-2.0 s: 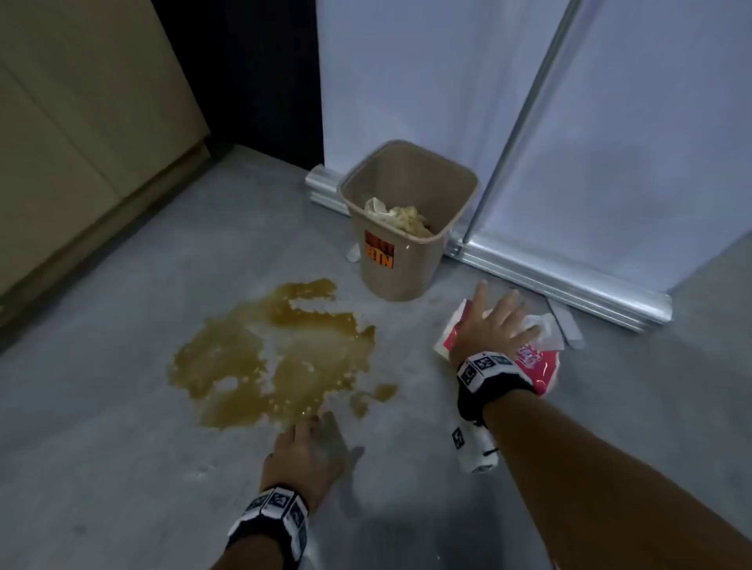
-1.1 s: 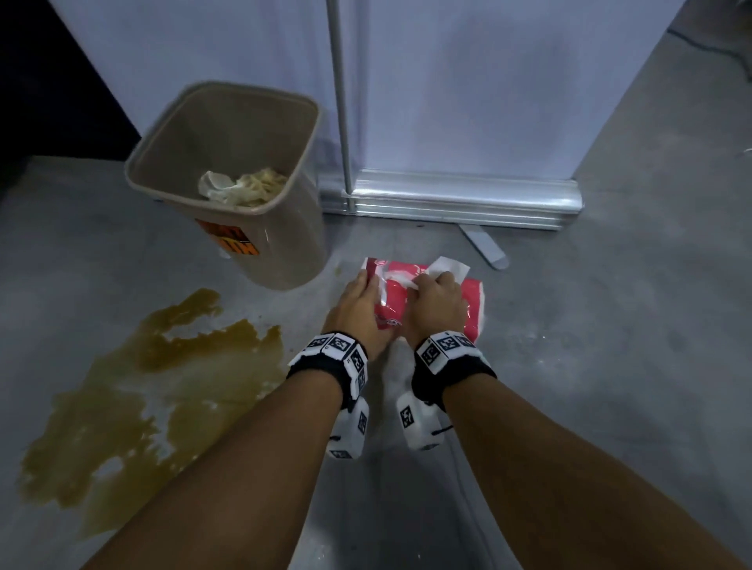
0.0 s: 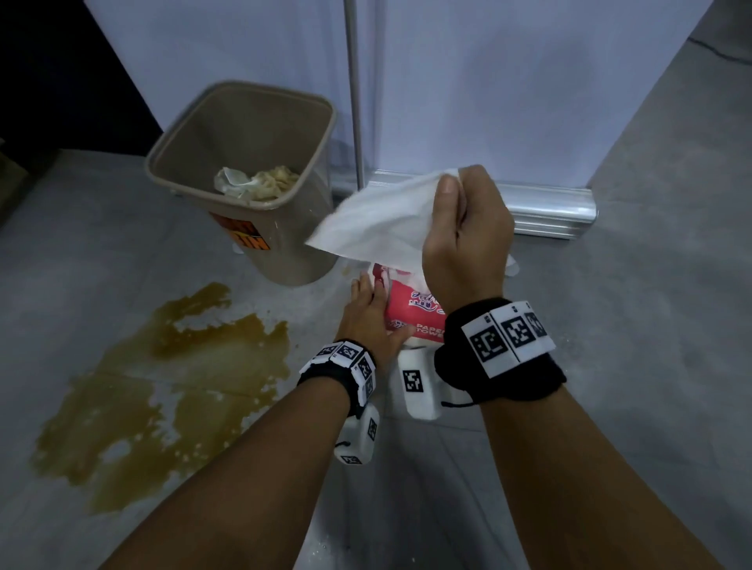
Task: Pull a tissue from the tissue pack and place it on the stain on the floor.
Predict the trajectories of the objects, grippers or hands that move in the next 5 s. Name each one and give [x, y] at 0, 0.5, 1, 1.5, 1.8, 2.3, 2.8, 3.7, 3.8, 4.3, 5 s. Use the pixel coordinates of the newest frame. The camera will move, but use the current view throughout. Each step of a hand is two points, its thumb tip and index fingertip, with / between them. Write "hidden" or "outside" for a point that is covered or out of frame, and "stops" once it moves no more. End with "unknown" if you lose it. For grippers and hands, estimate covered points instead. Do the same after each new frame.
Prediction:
white paper tissue: [388, 223] [277, 341] [139, 465] [135, 480] [108, 473] [126, 478] stops
white paper tissue: hidden [422, 279] [422, 279] [422, 279] [422, 279] [422, 279] [409, 278] [265, 281] [236, 323] [222, 393] [235, 403]
left hand: [409, 327]/[379, 279] [145, 362]/[188, 339] [69, 488]/[70, 484] [96, 504]/[29, 513] [143, 421]/[115, 409] [412, 329]/[373, 271] [426, 325]/[369, 284] [289, 327]/[284, 311] [215, 351]/[215, 344] [190, 415]/[156, 406] [351, 346]/[323, 302]
right hand: [455, 183]/[450, 207] [326, 272]/[322, 291] [189, 421]/[198, 401] [159, 454]/[159, 408] [188, 393]/[190, 368] [417, 294]/[437, 257] [428, 282]/[429, 290] [304, 222]/[308, 249] [259, 265]/[261, 278] [262, 344]/[276, 344] [364, 284]/[382, 257]

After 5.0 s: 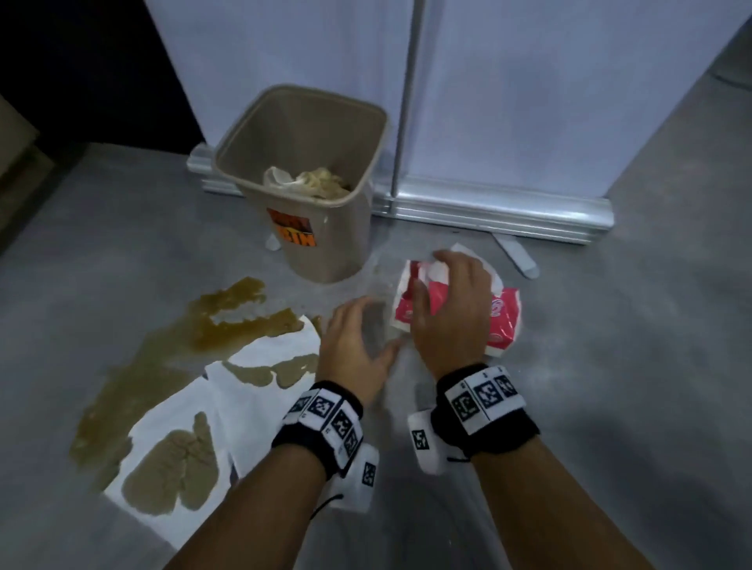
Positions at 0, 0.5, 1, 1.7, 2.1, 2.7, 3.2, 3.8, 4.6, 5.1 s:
white paper tissue: [470, 268] [455, 269] [456, 279] [442, 215] [296, 282] [148, 381] [158, 403] [156, 398] [136, 413] [136, 413]
left hand: [402, 337]/[374, 296] [455, 317]/[414, 272] [465, 324]/[411, 280] [458, 325]/[403, 279] [248, 325]/[259, 314] [85, 427]/[81, 424] [102, 440]/[94, 443] [132, 427]/[95, 416] [461, 326]/[421, 261] [457, 320]/[410, 278]
right hand: [425, 279]/[443, 254] [464, 277]/[470, 269] [478, 271]/[474, 273] [471, 184]/[485, 208] [282, 234]/[282, 244] [151, 341]/[163, 324] [169, 361]/[164, 336] [197, 364]/[197, 329] [453, 279]/[470, 255] [457, 282]/[462, 281]

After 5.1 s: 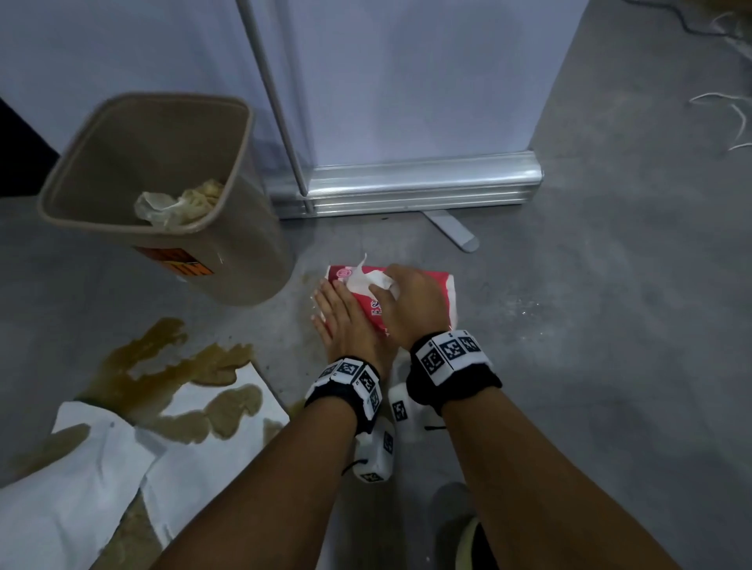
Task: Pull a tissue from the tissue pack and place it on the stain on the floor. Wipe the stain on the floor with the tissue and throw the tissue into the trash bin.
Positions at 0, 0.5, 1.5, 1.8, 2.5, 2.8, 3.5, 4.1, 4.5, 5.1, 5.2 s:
white paper tissue: [129, 543] [129, 543] [129, 543] [129, 543] [129, 543] [129, 543] [129, 543] [129, 543] [129, 543] outside outside
white paper tissue: [71, 494] [71, 494] [71, 494] [71, 494] [71, 494] [71, 494] [71, 494] [71, 494] [63, 498] [51, 500] [54, 498]
white paper tissue: [368, 280] [359, 244] [129, 411] [131, 399] [142, 393] [149, 391] stops
left hand: [391, 318]/[331, 284] [406, 319]/[331, 286] [74, 436]/[81, 459] [78, 426]/[64, 445] [96, 419]/[67, 409] [138, 430]/[115, 410] outside outside outside outside outside
right hand: [375, 280]/[382, 276] [371, 223]/[381, 235] [134, 349]/[153, 351] [159, 353]/[176, 342] [176, 391]/[174, 365] [179, 412]/[173, 372] [150, 542]/[138, 489] outside/[52, 547] [66, 532]/[50, 484] [43, 544]/[26, 498] [55, 537]/[34, 491]

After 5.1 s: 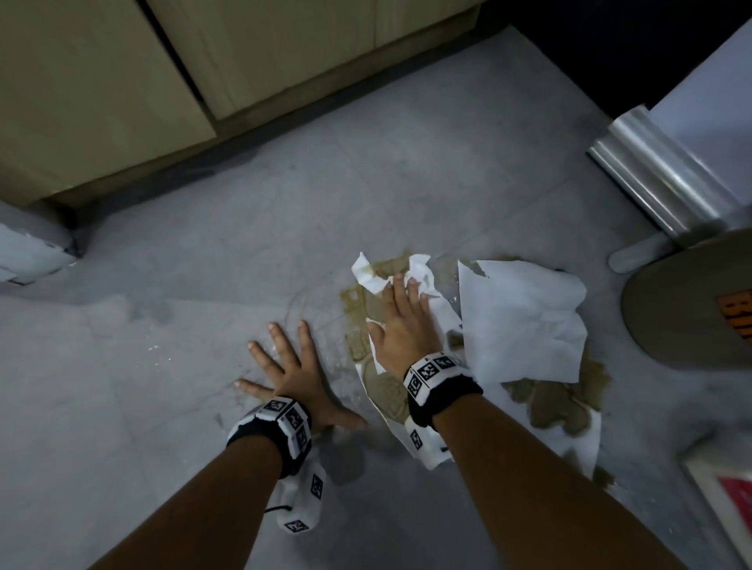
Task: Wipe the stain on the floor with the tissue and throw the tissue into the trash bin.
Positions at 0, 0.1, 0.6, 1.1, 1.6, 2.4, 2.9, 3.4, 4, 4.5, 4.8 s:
white paper tissue: [391, 394] [396, 395] [397, 393] [415, 388] [412, 389] [415, 372] [410, 359] [416, 344] [419, 341] [406, 341] [415, 330]
white paper tissue: [402, 303] [403, 304] [390, 311] [412, 301] [412, 303] [405, 311] [410, 299] [393, 306] [395, 306] [390, 295] [376, 311]
left hand: [375, 426]/[298, 322] [375, 425]/[299, 322] [371, 418]/[308, 314] stops
right hand: [377, 323]/[392, 283] [384, 327]/[399, 285] [383, 347]/[383, 302] [415, 336]/[402, 294] [402, 332]/[386, 298] [414, 306]/[411, 309] [403, 307]/[397, 280] [390, 337]/[382, 295] [396, 341]/[383, 298] [398, 291]/[392, 271] [385, 332]/[373, 310]

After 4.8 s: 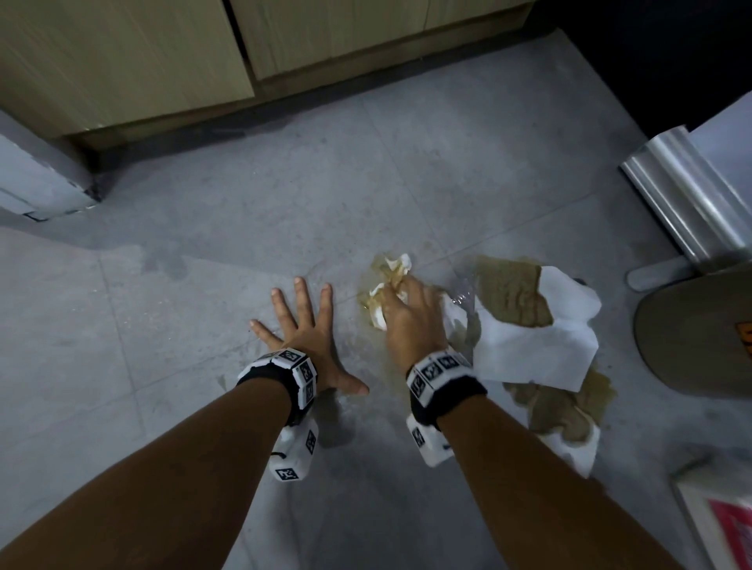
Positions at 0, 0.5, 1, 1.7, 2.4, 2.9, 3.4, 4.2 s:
white paper tissue: [425, 320] [428, 315] [439, 315] [437, 327] [425, 331] [402, 340] [407, 331] [371, 284]
white paper tissue: [394, 294] [401, 299] [403, 289] [390, 310] [389, 324] [394, 335] [402, 327] [367, 279]
right hand: [396, 317]/[388, 293] [410, 322]/[398, 282] [402, 321]/[396, 277] [402, 340]/[385, 296] [393, 345]/[395, 314] [407, 372]/[396, 332] [411, 362]/[402, 321] [379, 318]/[363, 270]

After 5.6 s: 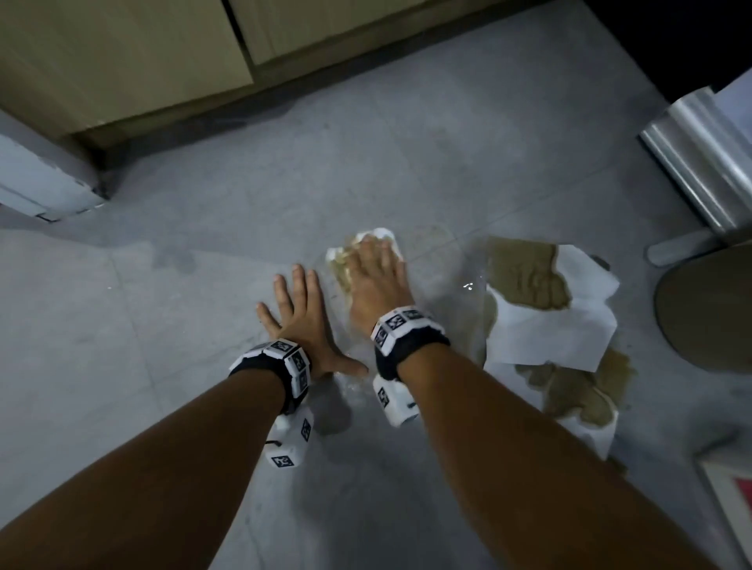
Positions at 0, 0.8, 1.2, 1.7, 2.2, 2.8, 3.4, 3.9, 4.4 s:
white paper tissue: [367, 262] [427, 332] [390, 375] [351, 384] [409, 358] [459, 324] [443, 295] [410, 256] [415, 250]
white paper tissue: [362, 259] [422, 328] [384, 371] [347, 380] [404, 354] [456, 321] [439, 292] [407, 253] [412, 248]
left hand: [373, 375]/[310, 272] [361, 384]/[315, 274] [359, 318]/[325, 276] [358, 305]/[324, 276] [360, 305]/[324, 276] [366, 308]/[322, 274] [373, 314]/[323, 274] [379, 352]/[319, 273] [377, 350]/[317, 270]
right hand: [359, 297]/[348, 250] [423, 370]/[420, 318] [407, 414]/[386, 357] [349, 419]/[335, 368] [416, 400]/[401, 346] [457, 362]/[460, 307] [425, 329]/[438, 277] [402, 296]/[397, 246] [398, 285]/[405, 234]

